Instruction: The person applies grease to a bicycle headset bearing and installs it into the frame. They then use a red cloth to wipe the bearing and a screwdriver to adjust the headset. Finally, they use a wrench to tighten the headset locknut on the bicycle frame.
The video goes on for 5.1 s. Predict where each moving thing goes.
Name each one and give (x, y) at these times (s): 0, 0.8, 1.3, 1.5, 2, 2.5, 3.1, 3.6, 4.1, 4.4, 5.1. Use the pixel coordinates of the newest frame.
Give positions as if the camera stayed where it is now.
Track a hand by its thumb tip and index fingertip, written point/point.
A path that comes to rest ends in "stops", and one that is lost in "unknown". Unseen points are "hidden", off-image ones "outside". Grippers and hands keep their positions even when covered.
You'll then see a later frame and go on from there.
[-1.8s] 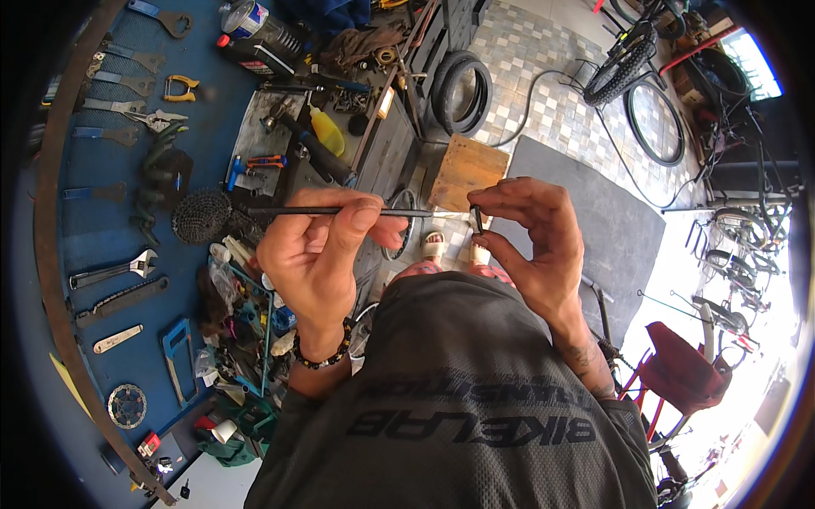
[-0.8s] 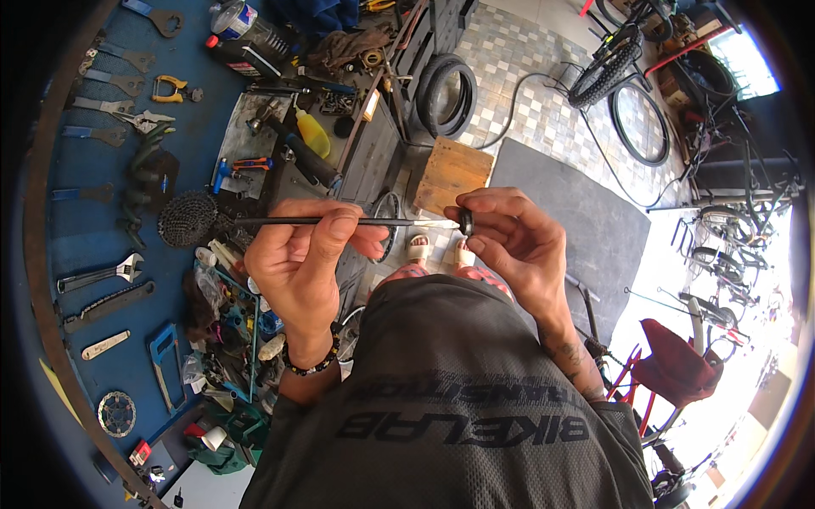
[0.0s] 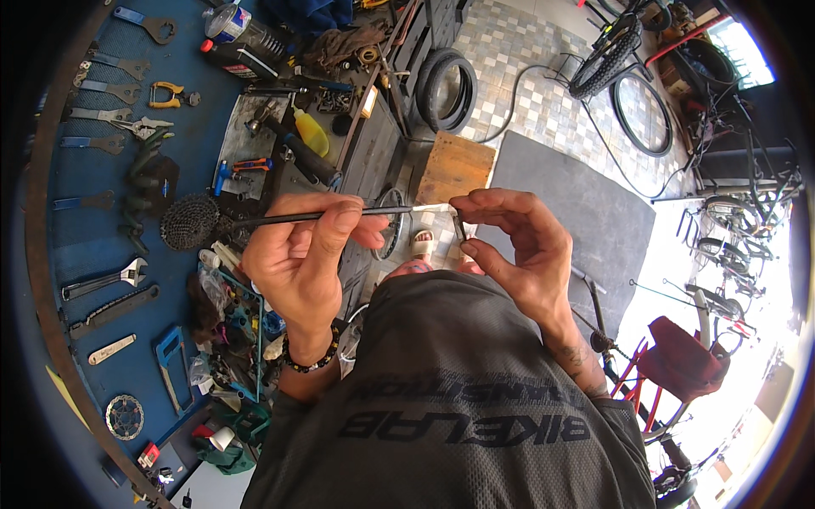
thin black-handled grease brush: (344, 213) (345, 224) (347, 235) (354, 239) (323, 214) (332, 223) (343, 224) (354, 242) (347, 235) (336, 230) (350, 246)
left hand: (348, 206)/(345, 197) (354, 217)/(351, 207) (360, 228)/(355, 219) (363, 231)/(363, 223) (312, 209)/(314, 202) (329, 216)/(328, 211) (351, 215)/(349, 208) (368, 234)/(366, 226) (359, 227)/(359, 222) (339, 225)/(337, 217) (357, 236)/(357, 231)

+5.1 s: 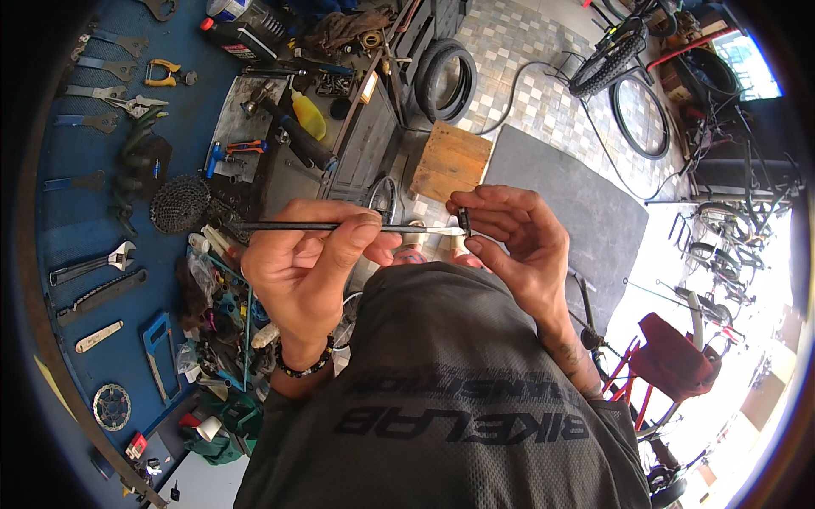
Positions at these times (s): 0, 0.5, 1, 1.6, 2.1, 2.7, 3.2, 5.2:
thin black-handled grease brush: (352, 228) (350, 219) (353, 234) (360, 239) (355, 221) (357, 245) (342, 236) hidden
left hand: (360, 217)/(360, 211) (361, 212)/(361, 202) (371, 225)/(368, 217) (380, 232)/(371, 224) (375, 212)/(368, 204) (380, 236)/(378, 230) (365, 225)/(366, 219) (563, 381)/(555, 393)
right hand: (470, 245)/(477, 191) (470, 250)/(484, 189) (469, 250)/(483, 193) (467, 251)/(480, 193) (469, 253)/(484, 192) (463, 248)/(480, 187) (458, 254)/(474, 191) outside

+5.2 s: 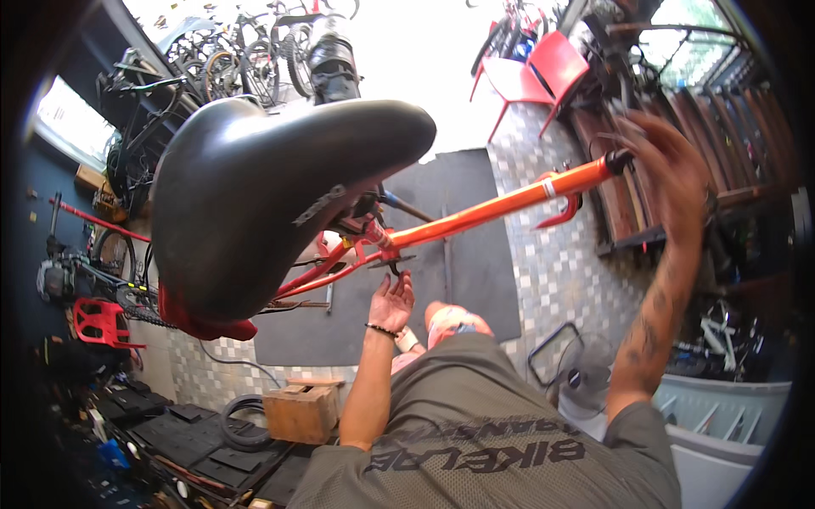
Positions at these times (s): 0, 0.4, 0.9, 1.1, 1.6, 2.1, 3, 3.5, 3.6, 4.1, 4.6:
small metal bearing ring: hidden (367, 182) hidden hidden hidden (373, 228) hidden hidden hidden hidden hidden
black bicycle crank with chainring: (391, 261) (391, 270) (391, 275) (388, 271) (393, 279) (398, 287) (413, 288) hidden hidden hidden hidden
left hand: (383, 274)/(402, 272) (384, 282)/(389, 275) (387, 284)/(401, 280) (384, 282)/(403, 279) (385, 281)/(398, 277) (385, 293)/(393, 290) (406, 288)/(411, 289) stops
right hand: (678, 161)/(671, 138) (375, 185)/(364, 183) (377, 200)/(370, 199) (374, 204)/(367, 202) (379, 204)/(355, 192) (387, 228)/(366, 227) (391, 225)/(380, 229) stops

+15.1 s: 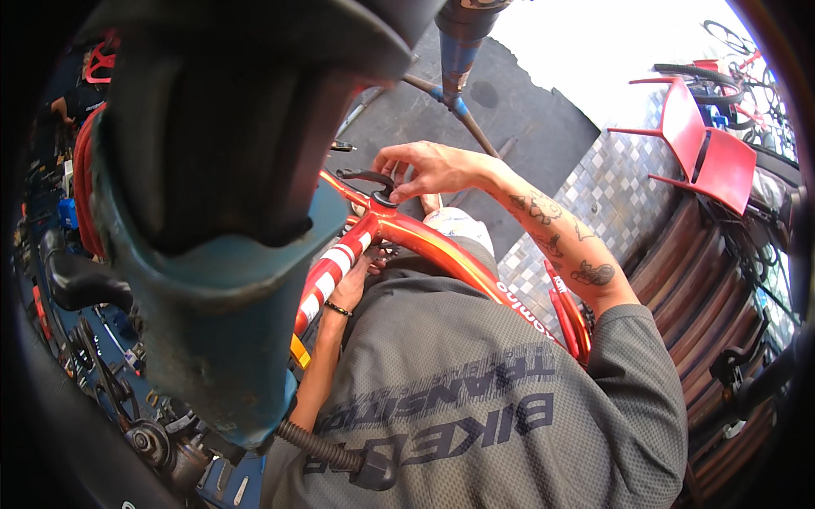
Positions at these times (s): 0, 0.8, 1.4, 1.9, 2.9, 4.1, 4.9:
right hand: (389, 197)/(383, 182) (390, 196)/(394, 186) (390, 197)/(393, 186) (394, 193)/(396, 185) (388, 192)/(398, 190) (392, 199)/(389, 189) (393, 198)/(388, 188)

